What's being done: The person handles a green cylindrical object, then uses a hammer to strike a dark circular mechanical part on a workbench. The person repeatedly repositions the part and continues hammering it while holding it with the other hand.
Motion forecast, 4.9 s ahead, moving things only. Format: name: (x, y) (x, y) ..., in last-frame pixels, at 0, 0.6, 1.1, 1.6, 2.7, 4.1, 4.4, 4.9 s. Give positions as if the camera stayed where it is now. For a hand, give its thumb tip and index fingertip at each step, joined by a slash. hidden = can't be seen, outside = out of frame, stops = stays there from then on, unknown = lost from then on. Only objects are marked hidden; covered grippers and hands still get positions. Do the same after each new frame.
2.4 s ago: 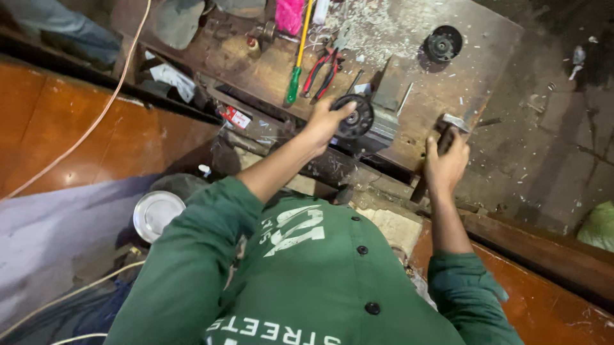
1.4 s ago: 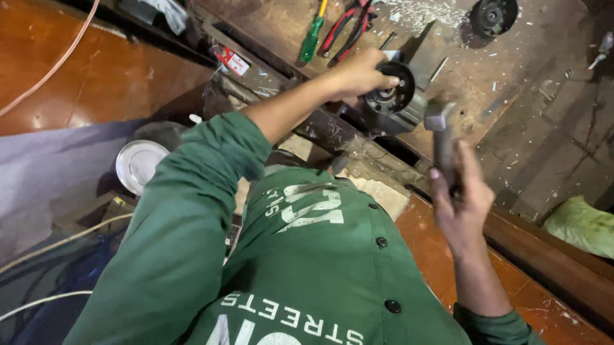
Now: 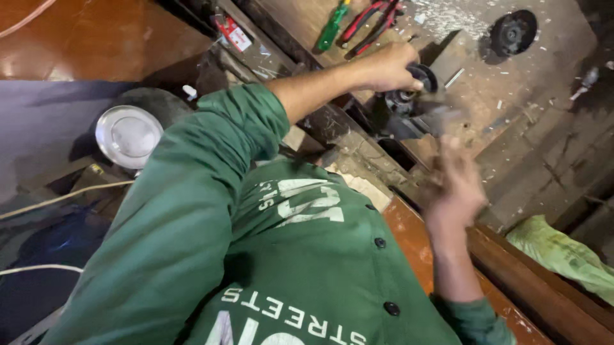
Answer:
hammer: (445, 144) (481, 142) (432, 140) (457, 143) (443, 144) (456, 141) (429, 144) (510, 149)
black round motor end cover: (411, 88) (405, 94) (407, 91) (404, 92) (403, 93) (410, 93) (414, 88) (416, 120)
left hand: (415, 88)/(407, 77) (414, 93)/(413, 85) (412, 91)/(408, 82) (415, 92)/(413, 70) (411, 87)/(408, 74) (415, 86)/(410, 72) (413, 86)/(409, 72) (420, 115)/(430, 99)
right hand: (436, 163)/(450, 138) (462, 168)/(492, 148) (439, 160)/(448, 137) (446, 166)/(475, 142) (436, 166)/(459, 144) (436, 170)/(448, 144) (427, 175)/(439, 143) (468, 150)/(496, 138)

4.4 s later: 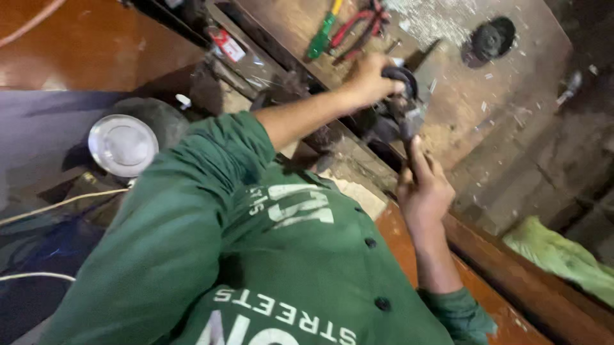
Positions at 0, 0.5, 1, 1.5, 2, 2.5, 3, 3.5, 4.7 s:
hammer: (411, 142) (486, 144) (435, 130) (438, 157) (410, 148) (431, 152) (446, 157) (420, 150) (414, 145)
black round motor end cover: (396, 91) (398, 120) (394, 104) (389, 92) (394, 93) (396, 95) (393, 93) (398, 94) (390, 93)
left hand: (395, 88)/(391, 75) (402, 115)/(410, 99) (388, 92)/(390, 88) (390, 86)/(384, 82) (396, 86)/(385, 75) (391, 88)/(378, 78) (394, 83)/(381, 73) (393, 88)/(388, 75) (392, 96)/(402, 79)
right hand: (411, 172)/(420, 140) (447, 147)/(473, 134) (425, 129)/(421, 135) (424, 169)/(458, 146) (401, 164)/(416, 139) (413, 166)/(432, 149) (428, 172)/(454, 158) (409, 165)/(430, 138) (406, 163)/(419, 137)

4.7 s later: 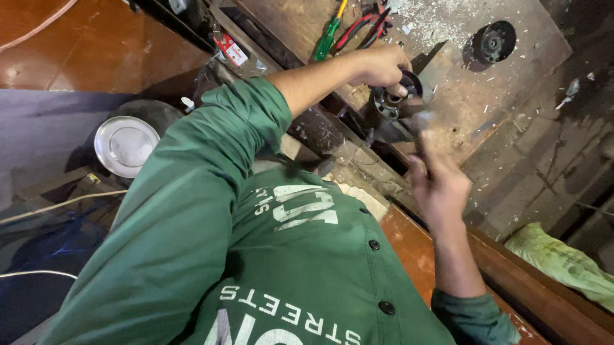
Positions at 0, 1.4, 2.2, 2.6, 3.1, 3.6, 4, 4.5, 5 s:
hammer: (422, 144) (419, 151) (461, 144) (466, 147) (465, 153) stops
black round motor end cover: (397, 94) (396, 101) (416, 104) (447, 137) (506, 155) (460, 142) (461, 107) (487, 10) (467, 5)
left hand: (400, 96)/(409, 81) (403, 95)/(406, 84) (442, 103)/(438, 128) (484, 147)/(467, 172) (560, 174)/(519, 198) (476, 135)/(472, 131) (478, 105)/(474, 90) (401, 6)/outside (386, 35)/(389, 37)
right hand: (414, 162)/(427, 135) (414, 163)/(423, 135) (447, 158)/(468, 147) (466, 155)/(482, 151) (495, 187)/(506, 182) (485, 194)/(490, 172) (474, 131)/(468, 118) (494, 14)/(498, 25) (490, 88)/(505, 86)

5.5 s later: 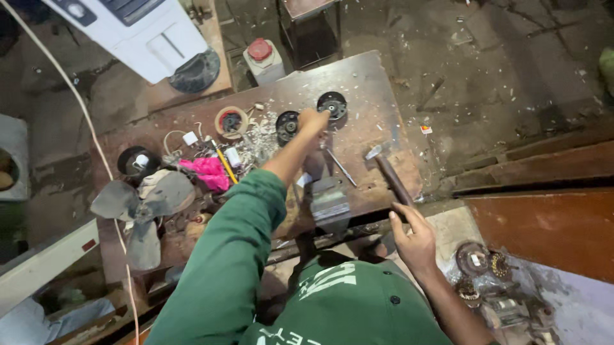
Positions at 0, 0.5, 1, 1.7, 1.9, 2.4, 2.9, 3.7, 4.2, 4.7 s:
black round motor end cover: (332, 107) (332, 107) (331, 192) (266, 250) (267, 254) (270, 245) (321, 226) (354, 227) stops
left hand: (327, 112)/(320, 122) (333, 124)/(329, 137) (305, 209)/(302, 203) (257, 248)/(255, 239) (256, 253)/(255, 245) (249, 253)/(245, 242) (295, 239)/(292, 220) (327, 241)/(329, 220) (318, 240)/(320, 220) (318, 237)/(317, 219)
right hand: (393, 215)/(396, 204) (411, 194)/(414, 184) (347, 203)/(339, 194) (362, 159)/(364, 151) (345, 145)/(341, 136) (334, 139)/(334, 134) (338, 182)/(334, 179) (351, 223)/(341, 209) (343, 223)/(332, 209) (343, 225)/(331, 215)

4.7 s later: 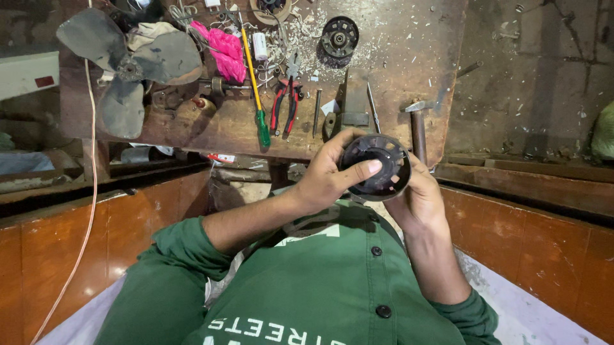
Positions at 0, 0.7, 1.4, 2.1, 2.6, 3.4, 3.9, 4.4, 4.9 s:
black round motor end cover: (375, 167) (342, 168) (291, 148) (350, 127) (392, 140) (379, 140) (339, 161) (327, 149) (327, 148)
left hand: (376, 165)/(377, 145) (346, 165)/(349, 151) (290, 144)/(291, 136) (347, 126)/(353, 116) (392, 138)/(393, 126) (377, 139)/(376, 124) (340, 158)/(334, 148) (327, 147)/(329, 138) (327, 147)/(328, 140)
right hand: (399, 162)/(383, 148) (368, 150)/(360, 150) (376, 65)/(376, 58) (375, 141)/(372, 135) (405, 157)/(406, 139) (396, 158)/(397, 138) (360, 173)/(360, 149) (344, 152)/(343, 137) (341, 150)/(343, 138)

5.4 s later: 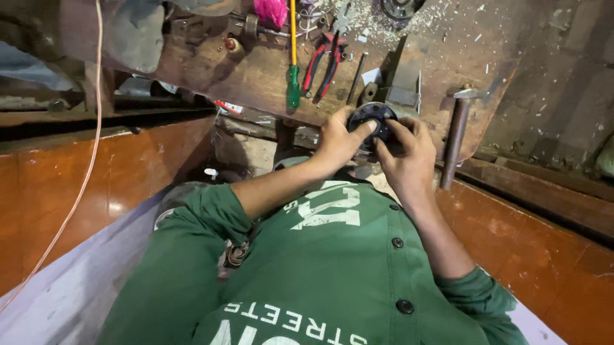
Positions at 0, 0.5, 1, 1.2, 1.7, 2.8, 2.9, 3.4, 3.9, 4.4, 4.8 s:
hammer: (457, 132) (457, 132) (457, 132) (457, 132) (457, 132) (500, 170) (473, 173) (431, 170) (447, 169) (437, 164) (430, 163)
left hand: (372, 125)/(364, 118) (374, 126)/(362, 117) (380, 127)/(364, 115) (378, 126)/(366, 114) (379, 124)/(368, 113) (392, 119)/(387, 98) (392, 121)/(377, 92) (383, 123)/(370, 110) (382, 120)/(369, 106) (386, 122)/(372, 110) (384, 124)/(366, 113)
right hand: (377, 141)/(389, 121) (377, 142)/(391, 121) (379, 142)/(392, 120) (380, 140)/(393, 120) (442, 130)/(448, 121) (503, 176)/(498, 158) (481, 191)/(482, 168) (442, 186)/(439, 162) (451, 188)/(460, 149) (445, 181)/(440, 159) (442, 178)/(437, 157)

